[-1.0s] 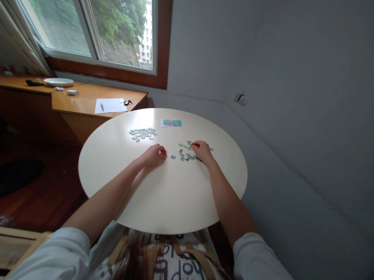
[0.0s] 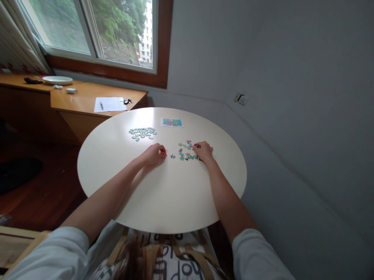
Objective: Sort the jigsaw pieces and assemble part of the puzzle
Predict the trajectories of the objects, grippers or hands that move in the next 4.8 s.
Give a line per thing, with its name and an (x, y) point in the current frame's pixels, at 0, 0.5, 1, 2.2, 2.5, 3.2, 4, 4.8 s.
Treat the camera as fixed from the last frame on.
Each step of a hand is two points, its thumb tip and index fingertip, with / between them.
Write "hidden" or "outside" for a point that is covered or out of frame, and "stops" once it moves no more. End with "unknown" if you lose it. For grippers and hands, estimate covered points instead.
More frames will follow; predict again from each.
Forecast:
pink jigsaw piece: (193, 147) (193, 147) (193, 147) (188, 143) (174, 145) (169, 148) stops
left hand: (165, 155)/(165, 154) (165, 155)/(165, 154) (164, 155)/(165, 154) (164, 155)/(165, 155) (165, 153)/(166, 153) (169, 150)/(168, 149) stops
right hand: (193, 147)/(193, 146) (192, 147)/(193, 147) (191, 147)/(192, 147) (189, 145)/(188, 144) (175, 146)/(176, 146) (168, 148)/(172, 148) stops

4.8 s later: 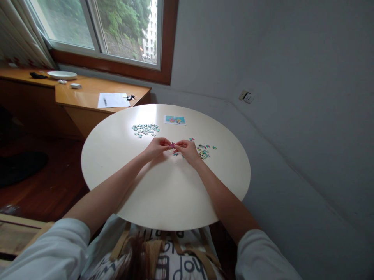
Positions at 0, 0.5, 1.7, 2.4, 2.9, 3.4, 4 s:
pink jigsaw piece: (172, 145) (172, 146) (169, 151) stops
left hand: (174, 148)/(171, 146) (173, 146)/(171, 147) (170, 152)/(168, 151) stops
right hand: (171, 145)/(175, 146) (170, 146)/(175, 147) (175, 155)/(175, 152) stops

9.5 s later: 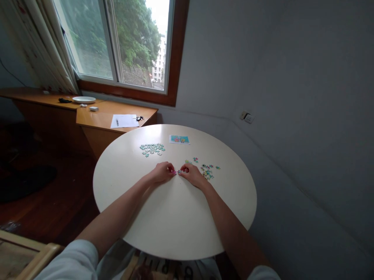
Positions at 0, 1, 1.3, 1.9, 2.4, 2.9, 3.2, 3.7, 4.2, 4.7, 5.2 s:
right hand: (180, 174)/(181, 172) (178, 171)/(177, 172) (178, 171)/(177, 172) (179, 171)/(178, 172) (179, 172)/(177, 173) (179, 172)/(177, 173) (180, 170)/(179, 171) (186, 165)/(185, 167) (185, 165)/(185, 167) (187, 164)/(187, 166) (188, 164)/(188, 166)

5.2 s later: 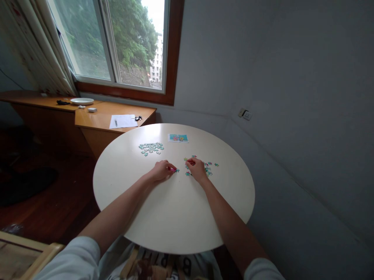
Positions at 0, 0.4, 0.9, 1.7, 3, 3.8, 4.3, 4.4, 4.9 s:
right hand: (187, 162)/(186, 164) (188, 162)/(187, 163) (199, 161)/(195, 160) (188, 164)/(186, 161) (197, 162)/(193, 158) (195, 162)/(195, 161) stops

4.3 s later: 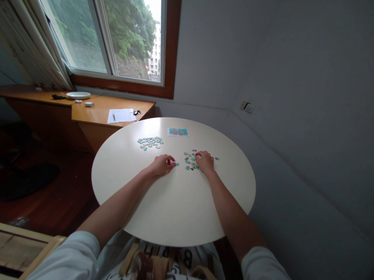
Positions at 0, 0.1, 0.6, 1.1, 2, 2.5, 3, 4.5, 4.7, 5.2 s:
right hand: (197, 157)/(195, 155) (197, 157)/(195, 155) (197, 157)/(194, 156) (197, 157)/(194, 156) (187, 159)/(186, 159) (187, 159)/(186, 158) (187, 159)/(187, 158) (184, 159)/(186, 158) stops

